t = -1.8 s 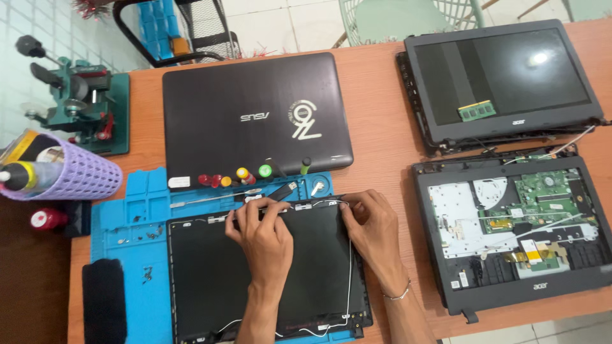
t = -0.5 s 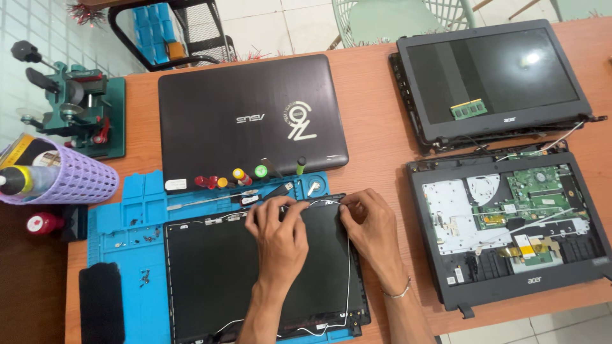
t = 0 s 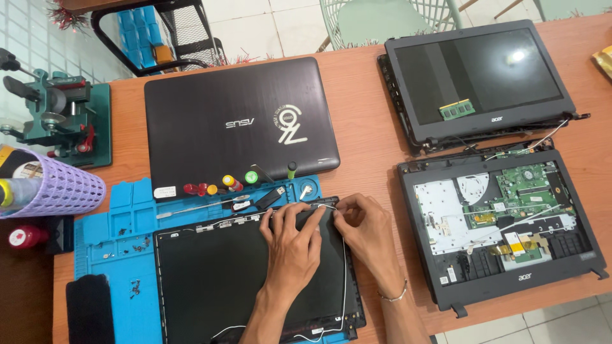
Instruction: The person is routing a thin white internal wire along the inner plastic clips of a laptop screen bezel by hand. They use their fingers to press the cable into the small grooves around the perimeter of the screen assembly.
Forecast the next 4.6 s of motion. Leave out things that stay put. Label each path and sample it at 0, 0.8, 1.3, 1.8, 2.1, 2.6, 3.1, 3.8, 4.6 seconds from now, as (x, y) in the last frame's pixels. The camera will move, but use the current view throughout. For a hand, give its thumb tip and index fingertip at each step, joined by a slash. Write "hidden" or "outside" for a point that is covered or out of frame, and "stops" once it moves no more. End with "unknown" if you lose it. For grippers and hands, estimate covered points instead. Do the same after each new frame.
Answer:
left hand: (316, 231)/(323, 209) (325, 228)/(328, 205) stops
right hand: (336, 213)/(342, 206) (339, 215)/(340, 208) (339, 216)/(342, 206) (340, 211)/(343, 204) (341, 203)/(343, 199) (340, 205)/(342, 202) (341, 199)/(339, 202) (341, 201)/(339, 204) (340, 211)/(341, 202)

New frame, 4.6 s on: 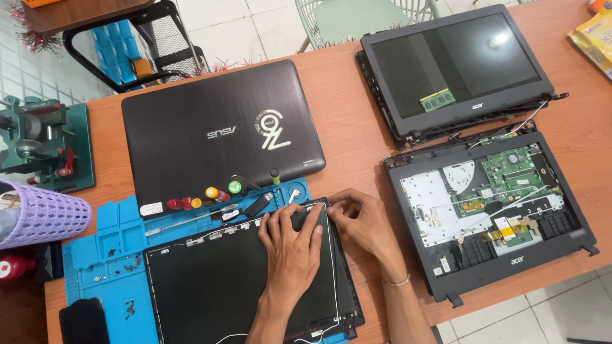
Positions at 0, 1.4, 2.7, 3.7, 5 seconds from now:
right hand: (331, 210)/(331, 201) (326, 221)/(330, 216) (329, 212)/(333, 207) (332, 209)/(332, 210) (330, 201)/(330, 201)

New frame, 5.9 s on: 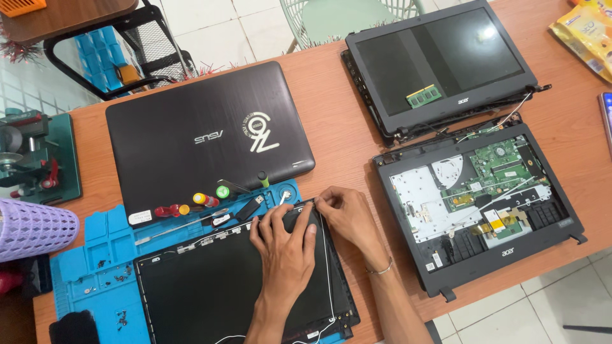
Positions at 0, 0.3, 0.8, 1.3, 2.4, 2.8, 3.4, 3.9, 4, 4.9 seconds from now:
left hand: (313, 229)/(309, 206) (289, 228)/(290, 210) (296, 231)/(298, 210) (304, 231)/(307, 208) (309, 231)/(310, 208) (309, 230)/(311, 207) (309, 230)/(312, 206) (308, 232)/(318, 202) stops
right hand: (317, 199)/(320, 204) (319, 200)/(321, 206) (322, 206)/(320, 205) (321, 208)/(319, 205) (318, 199)/(321, 208) (320, 201)/(320, 207) (322, 208)/(319, 206) (322, 209)/(317, 205) (322, 210)/(317, 205) (322, 220)/(317, 206)

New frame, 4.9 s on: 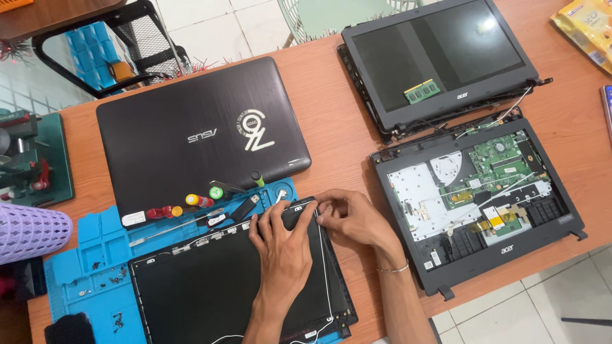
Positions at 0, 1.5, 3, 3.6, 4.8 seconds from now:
left hand: (304, 233)/(313, 204) (297, 236)/(312, 205) (294, 240)/(315, 217) (296, 239)/(306, 212) (300, 233)/(304, 205)
right hand: (319, 220)/(314, 205) (324, 222)/(313, 205) (320, 227)/(314, 204) (323, 234)/(315, 202) (327, 252)/(334, 247)

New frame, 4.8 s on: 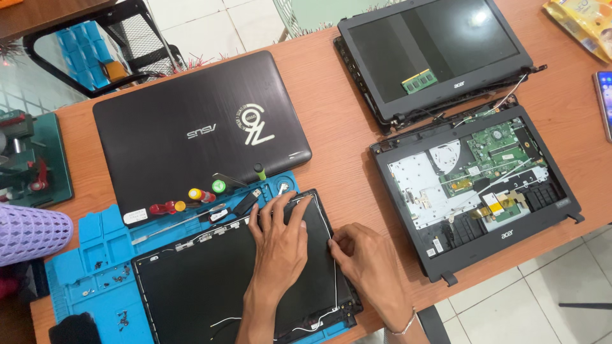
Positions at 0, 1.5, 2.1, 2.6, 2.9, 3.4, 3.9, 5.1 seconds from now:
left hand: (303, 226)/(306, 198) (305, 224)/(306, 194) (307, 225)/(312, 195) (314, 217)/(313, 195) (315, 216)/(315, 197) (312, 215)/(315, 198) stops
right hand: (331, 243)/(338, 239) (327, 229)/(329, 209) (324, 230)/(323, 208) (326, 229)/(324, 212) (326, 230)/(324, 213) (326, 227)/(328, 212) (335, 225)/(334, 217) (324, 226)/(320, 209)

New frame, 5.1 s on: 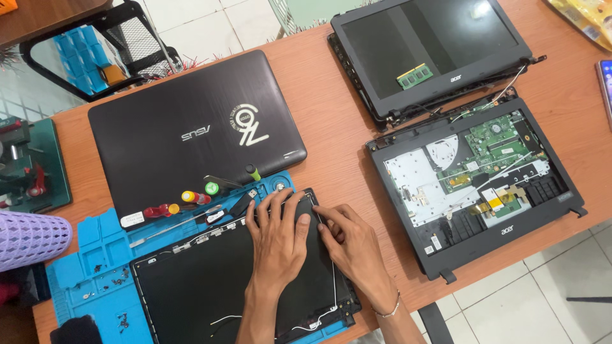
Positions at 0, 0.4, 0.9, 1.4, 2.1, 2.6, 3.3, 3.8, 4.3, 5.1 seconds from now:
left hand: (306, 214)/(301, 193) (309, 216)/(308, 195) (312, 217)/(309, 196) (305, 212)/(309, 196) (302, 212)/(303, 197) (303, 213)/(305, 197) (307, 215)/(311, 198) stops
right hand: (321, 227)/(317, 210) (322, 226)/(317, 210) (322, 225)/(321, 208) (320, 220)/(321, 204) (314, 203)/(319, 198) (324, 204)/(321, 198) (327, 218)/(322, 205) (333, 259)/(339, 250) (332, 270)/(339, 255) (326, 264)/(334, 255)

